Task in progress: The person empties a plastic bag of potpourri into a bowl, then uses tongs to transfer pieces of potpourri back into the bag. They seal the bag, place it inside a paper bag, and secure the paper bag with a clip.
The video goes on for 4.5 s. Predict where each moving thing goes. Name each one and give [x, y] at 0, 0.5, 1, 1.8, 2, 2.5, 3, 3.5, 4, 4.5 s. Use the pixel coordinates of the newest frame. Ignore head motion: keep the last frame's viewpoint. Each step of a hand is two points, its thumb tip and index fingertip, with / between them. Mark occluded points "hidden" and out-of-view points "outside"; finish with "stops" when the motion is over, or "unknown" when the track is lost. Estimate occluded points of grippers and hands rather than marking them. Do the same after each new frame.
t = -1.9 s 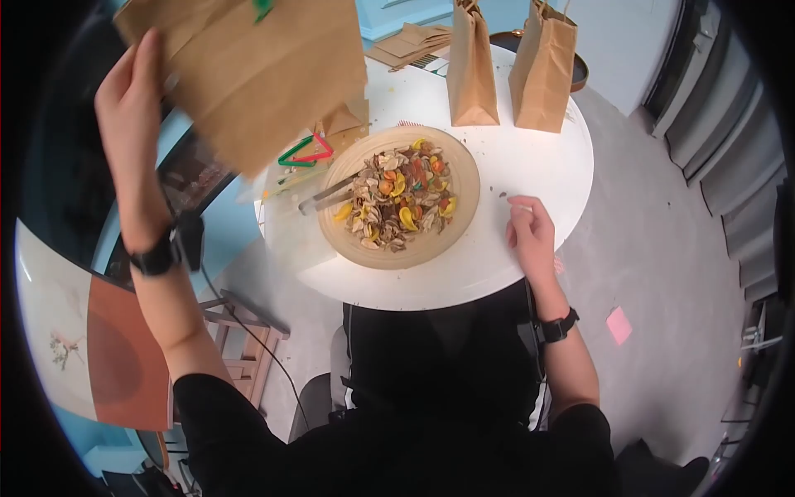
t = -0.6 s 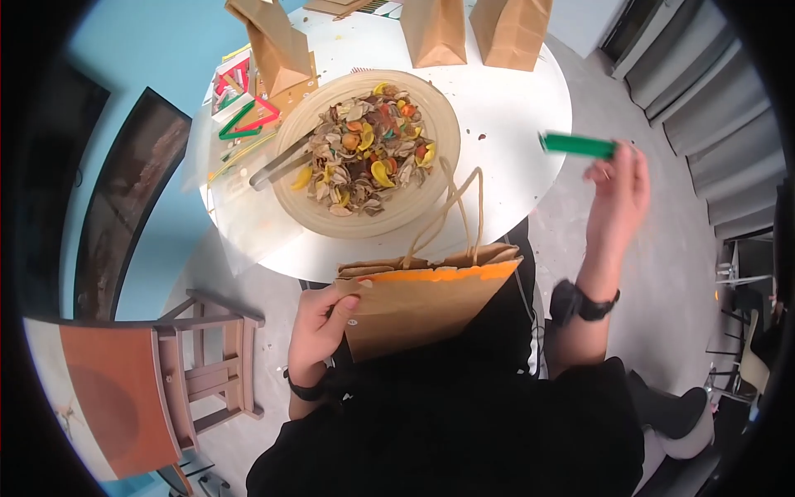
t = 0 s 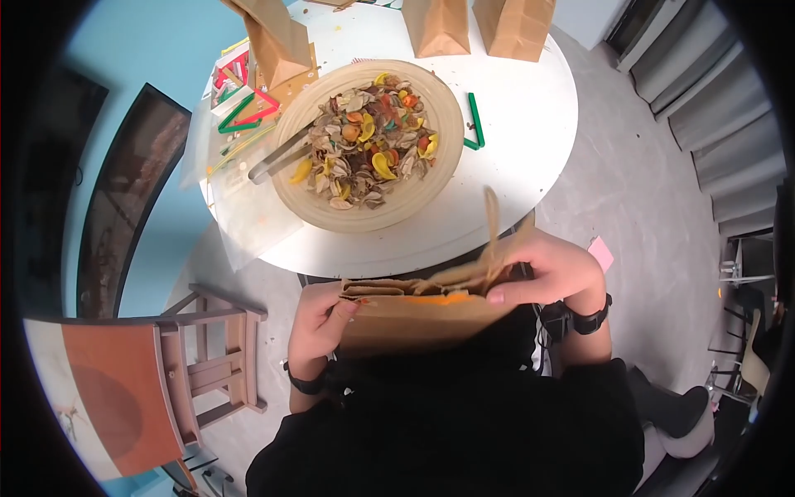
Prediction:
brown paper bag with orange trim: [425, 317] [425, 342] [441, 355] [445, 350] [472, 330] [507, 286] [471, 273] [534, 236] [499, 227] [286, 203]
left hand: [357, 298]/[363, 302] [379, 319]/[387, 307] [427, 350]/[419, 344] [372, 392]/[366, 375] [345, 356]/[323, 291] [318, 311]/[368, 267] [347, 325]/[355, 261] [463, 345]/[426, 289] [420, 324]/[390, 263] [166, 268]/[182, 237]
right hand: [493, 299]/[478, 282] [483, 350]/[476, 339] [510, 349]/[488, 330] [518, 270]/[508, 265] [553, 251]/[542, 251] [665, 237]/[646, 197] [599, 270]/[582, 245] [584, 271]/[566, 250] [558, 276]/[539, 260] [631, 223]/[619, 191]

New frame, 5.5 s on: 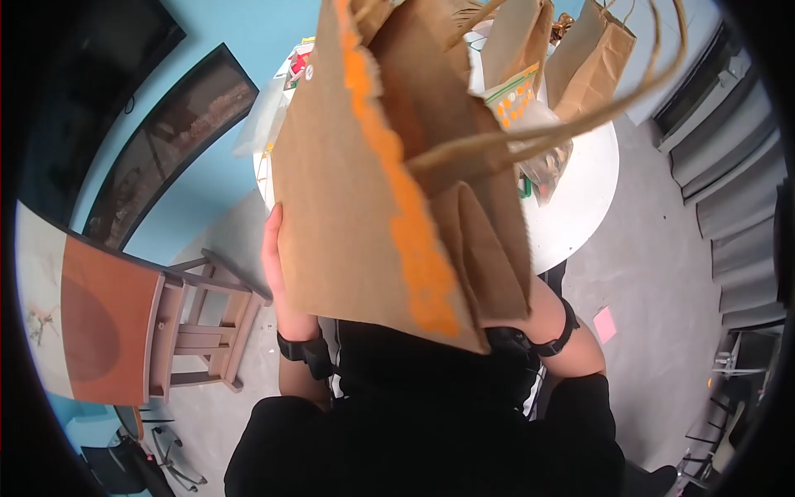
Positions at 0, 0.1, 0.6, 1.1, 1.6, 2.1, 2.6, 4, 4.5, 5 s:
brown paper bag with orange trim: [391, 180] [413, 184] [393, 106] [450, 8] [431, 38] [430, 55] stops
clear zip bag with orange dots: [532, 134] [532, 134] [532, 134] [532, 134] [532, 134] [483, 125] [579, 190] [423, 350] stops
left hand: [274, 213]/[304, 192] [273, 199]/[306, 181] [253, 184]/[287, 158] [232, 198]/[265, 176] [237, 250]/[271, 232] [281, 272]/[310, 272] [360, 302]/[374, 304] [425, 336]/[426, 353] [432, 348]/[428, 354] [423, 340]/[419, 352]
right hand: [428, 282]/[429, 233] [424, 270]/[420, 219] [394, 198]/[397, 197] [486, 6]/[478, 27] [449, 50]/[455, 62] [506, 83]/[528, 105] [664, 197]/[637, 174] [431, 329]/[424, 350] [430, 329]/[423, 347] [430, 336]/[433, 350]

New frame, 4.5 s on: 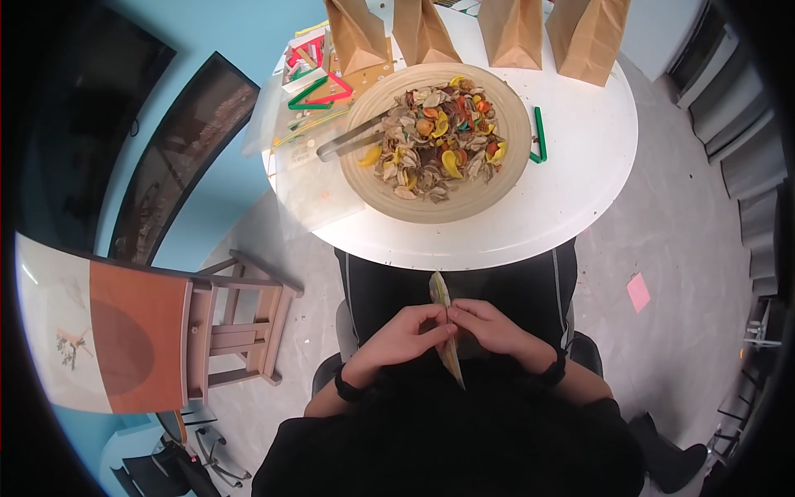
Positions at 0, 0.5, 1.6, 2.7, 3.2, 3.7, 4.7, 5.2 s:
clear zip bag with orange dots: [446, 328] [446, 329] [356, 260] [371, 84] [378, 55] [361, 40] [351, 63] [332, 156]
left hand: [453, 329]/[450, 336] [444, 321]/[441, 333] [269, 285]/[333, 232] [309, 24]/[322, 36] outside outside [241, 6]/[267, 17] [223, 81]/[253, 78]
right hand: [451, 309]/[446, 328] [451, 317]/[455, 331] [334, 189]/[325, 194] [488, 82]/[478, 74] [484, 85]/[475, 77] [482, 86]/[473, 80] [459, 69]/[454, 72] [462, 60]/[451, 66]

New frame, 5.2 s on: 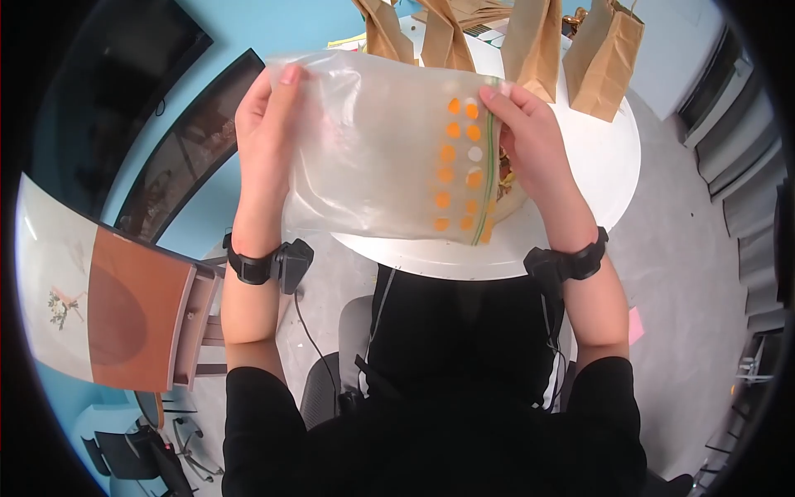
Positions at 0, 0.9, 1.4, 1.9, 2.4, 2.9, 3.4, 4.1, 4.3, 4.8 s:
green sealing clip: [548, 160] [548, 160] [548, 160] [548, 160] [548, 160] [548, 160] [548, 160] [548, 160] [547, 159] [564, 134]
clear zip bag with orange dots: [388, 147] [461, 148] [467, 153] [426, 286] [292, 193] [339, 169] [315, 172] stops
brown paper bag with torn sticker: [385, 31] [385, 31] [385, 31] [385, 31] [385, 31] [385, 31] [385, 31] [366, 21] [316, 17] [192, 140]
green sealing clip: hidden hidden hidden hidden hidden hidden outside [247, 42] [203, 70] [116, 157]
left hand: [289, 71]/[313, 75] [390, 200]/[393, 209] [377, 217]/[369, 234] [393, 267]/[388, 249] [258, 186]/[265, 187] [316, 171]/[307, 174] [383, 45]/[360, 62] outside/[313, 1] outside/[255, 3] [120, 200]/[127, 190]
right hand: [489, 88]/[478, 92] [578, 92]/[564, 94] [578, 99]/[567, 97] [447, 233]/[439, 222] [572, 153]/[561, 148] [567, 164]/[562, 158] [570, 167]/[564, 161] [571, 168]/[564, 165] [560, 171]/[564, 163] [577, 165]/[580, 159]

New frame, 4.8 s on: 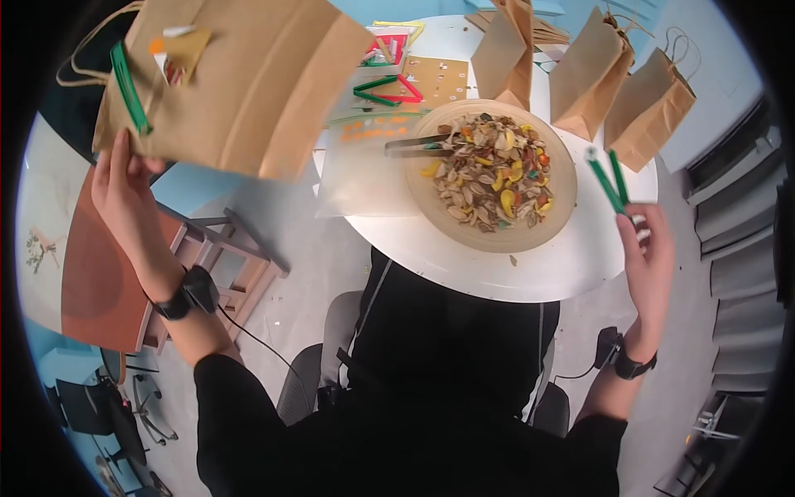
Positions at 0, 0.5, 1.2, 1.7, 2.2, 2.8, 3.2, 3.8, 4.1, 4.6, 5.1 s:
green sealing clip: [609, 181] [382, 87] stops
brown paper bag with torn sticker: [230, 87] [278, 243] [306, 294] [314, 295] [342, 305] [351, 333] [350, 294] [373, 269] [350, 279] [381, 275] [484, 292]
green sealing clip: [129, 87] [224, 240] [366, 87] [401, 72] [418, 65] stops
left hand: [122, 142]/[133, 131] [179, 257]/[185, 251] [196, 281]/[203, 274] [218, 288]/[223, 281] [251, 287]/[259, 288] [271, 296]/[279, 291] [256, 293]/[266, 285] [269, 320]/[309, 293] [296, 307]/[316, 286] [249, 282]/[261, 251] [488, 313]/[466, 207]
right hand: [624, 219]/[627, 214] [374, 93]/[367, 68] outside/[343, 13] [398, 52]/[405, 59] [367, 265]/[360, 222] [409, 345]/[425, 330] [375, 318]/[417, 278] [391, 226]/[398, 211] [383, 266]/[390, 244] [491, 315]/[501, 298] [494, 354]/[497, 311]

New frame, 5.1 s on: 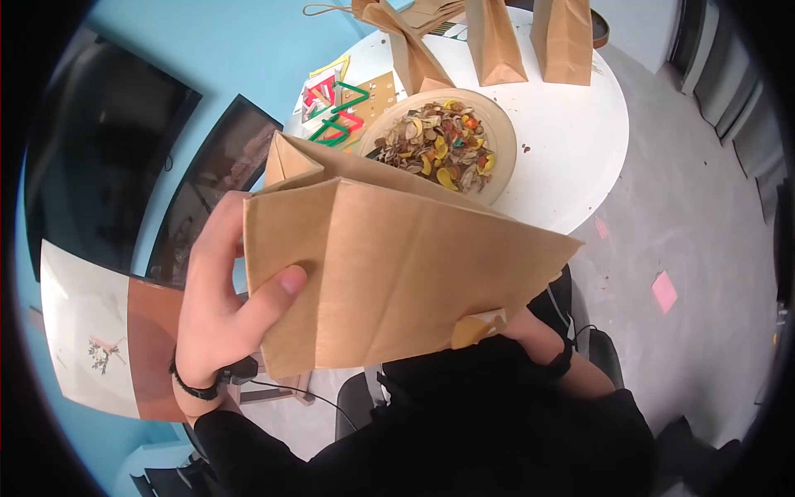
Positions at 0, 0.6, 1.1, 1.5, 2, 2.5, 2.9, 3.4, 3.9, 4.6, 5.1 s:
brown paper bag with torn sticker: [397, 267] [388, 250] [287, 219] [262, 213] [255, 206] [226, 150] [337, 71] [375, 60] [348, 85] stops
clear zip bag with orange dots: hidden hidden [642, 127] [564, 136] [540, 129] [540, 129] [540, 129] [540, 129] [540, 129] [551, 144] [577, 275]
left hand: [296, 275]/[283, 214] [235, 234]/[239, 198] [213, 257]/[236, 234] [242, 245]/[261, 219] [242, 248]/[257, 217] [220, 256]/[248, 225] [226, 285]/[249, 263] [241, 281]/[266, 265] [344, 293]/[369, 293] [453, 304]/[459, 300] [506, 323]/[511, 315]
right hand: [464, 323]/[454, 281] [517, 290]/[506, 267] [697, 188]/[674, 146] [590, 162]/[575, 170] [341, 294]/[336, 223] [275, 92]/[292, 105] [370, 43]/[387, 49] [402, 41]/[417, 52] [587, 119]/[606, 108] [617, 189]/[610, 197] [582, 302]/[588, 297]

